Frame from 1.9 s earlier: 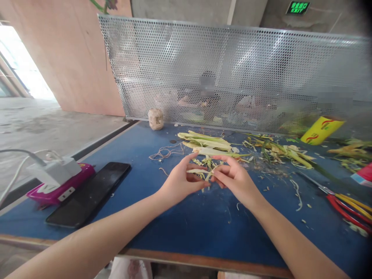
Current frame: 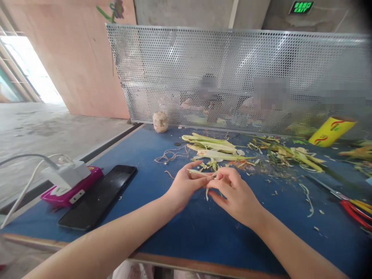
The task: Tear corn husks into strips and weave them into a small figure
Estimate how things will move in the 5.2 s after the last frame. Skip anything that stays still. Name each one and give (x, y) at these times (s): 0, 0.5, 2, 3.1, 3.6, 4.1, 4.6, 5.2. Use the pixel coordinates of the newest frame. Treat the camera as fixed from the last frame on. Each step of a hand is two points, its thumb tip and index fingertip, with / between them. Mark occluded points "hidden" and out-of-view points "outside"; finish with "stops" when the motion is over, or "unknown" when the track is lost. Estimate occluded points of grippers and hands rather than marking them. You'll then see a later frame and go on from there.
small woven corn husk piece: (209, 177) (211, 174) (211, 178) (212, 178) (212, 179) (210, 181) (214, 185) (212, 184)
left hand: (213, 177)/(202, 161) (216, 178)/(203, 154) (215, 181)/(201, 157) (217, 187)/(197, 155) (217, 187)/(200, 160) (214, 187)/(204, 164) (216, 184)/(203, 166) (219, 194)/(203, 158)
right hand: (214, 191)/(208, 189) (217, 175)/(218, 176) (216, 181)/(212, 174) (217, 180)/(220, 183) (216, 181)/(220, 181) (222, 189)/(209, 186) (221, 189)/(211, 184) (214, 187)/(218, 177)

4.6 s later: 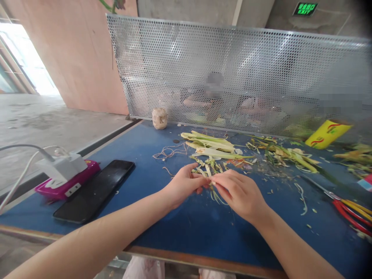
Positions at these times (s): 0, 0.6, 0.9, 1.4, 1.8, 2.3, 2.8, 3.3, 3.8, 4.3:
left hand: (213, 181)/(201, 164) (216, 191)/(201, 156) (213, 193)/(204, 154) (216, 189)/(203, 161) (210, 188)/(208, 168) (211, 183)/(204, 164) (210, 181)/(201, 162) (210, 180)/(203, 164) (210, 182)/(203, 163) (209, 185)/(204, 164)
right hand: (218, 187)/(209, 181) (211, 184)/(215, 175) (210, 187)/(219, 177) (217, 178)/(212, 177) (219, 184)/(204, 184) (218, 182)/(209, 182) (218, 186)/(210, 186) (217, 189)/(210, 189) (217, 186)/(213, 192) (215, 185)/(217, 193)

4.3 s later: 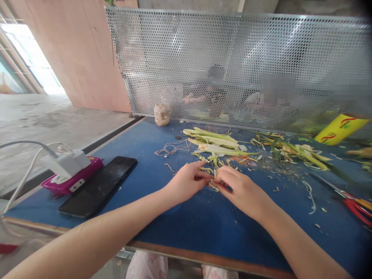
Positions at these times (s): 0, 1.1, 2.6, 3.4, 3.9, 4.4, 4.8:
small woven corn husk piece: (212, 183) (212, 180) (215, 177) (213, 174) (215, 174) (217, 173) (218, 171)
left hand: (211, 182)/(206, 161) (209, 183)/(211, 157) (215, 181)/(199, 147) (214, 180)/(188, 141) (215, 178)/(196, 144) (213, 179)/(199, 145) (211, 185)/(206, 152)
right hand: (217, 182)/(219, 190) (218, 181)/(215, 179) (214, 184)/(212, 170) (214, 181)/(212, 177) (215, 178)/(213, 175) (216, 176)/(215, 175) (218, 173)/(218, 171)

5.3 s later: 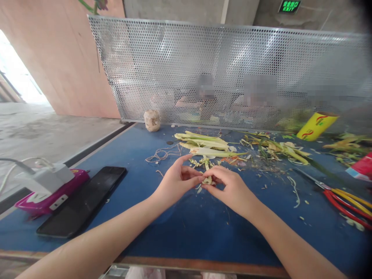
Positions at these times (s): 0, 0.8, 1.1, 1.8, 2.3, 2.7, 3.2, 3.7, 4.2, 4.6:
left hand: (206, 178)/(194, 156) (201, 172)/(187, 149) (206, 176)/(191, 152) (205, 173)/(190, 148) (204, 173)/(193, 151) (204, 177)/(196, 151) (202, 173)/(188, 146) (208, 193)/(195, 156) (211, 189)/(191, 151) (209, 183)/(193, 151)
right hand: (205, 185)/(203, 181) (209, 179)/(209, 179) (205, 183)/(204, 180) (210, 174)/(212, 163) (206, 178)/(204, 171) (205, 179)/(201, 177) (205, 175)/(209, 182) (204, 180)/(207, 179) (210, 169)/(207, 176) (208, 173)/(199, 176)

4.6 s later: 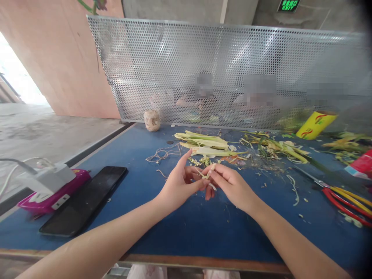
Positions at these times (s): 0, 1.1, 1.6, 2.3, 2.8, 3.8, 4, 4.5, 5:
left hand: (209, 182)/(193, 150) (208, 179)/(191, 149) (206, 172)/(190, 145) (203, 169)/(187, 144) (203, 174)/(193, 144) (205, 176)/(186, 147) (205, 180)/(190, 149) (205, 179)/(191, 149) (209, 174)/(196, 153)
right hand: (208, 172)/(199, 175) (206, 174)/(208, 181) (207, 180)/(214, 194) (203, 178)/(200, 172) (203, 178)/(204, 181) (207, 172)/(208, 172) (207, 172)/(209, 173) (211, 166)/(204, 172) (208, 171)/(202, 174)

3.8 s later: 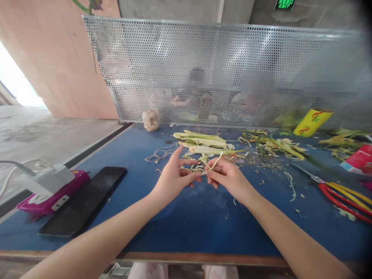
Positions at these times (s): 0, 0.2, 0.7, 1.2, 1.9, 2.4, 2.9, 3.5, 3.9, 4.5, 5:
left hand: (204, 175)/(185, 146) (204, 178)/(188, 149) (204, 177)/(189, 148) (207, 173)/(195, 152) (209, 183)/(197, 151) (204, 172)/(189, 148) (199, 166)/(190, 149) (203, 173)/(194, 146) (201, 170)/(195, 151) (199, 166)/(193, 149) (208, 185)/(201, 160)
right hand: (205, 171)/(207, 171) (205, 170)/(208, 172) (209, 165)/(203, 171) (207, 169)/(200, 173) (208, 166)/(203, 175) (207, 171)/(202, 160) (209, 168)/(203, 164) (202, 174)/(201, 178) (203, 175)/(205, 178) stops

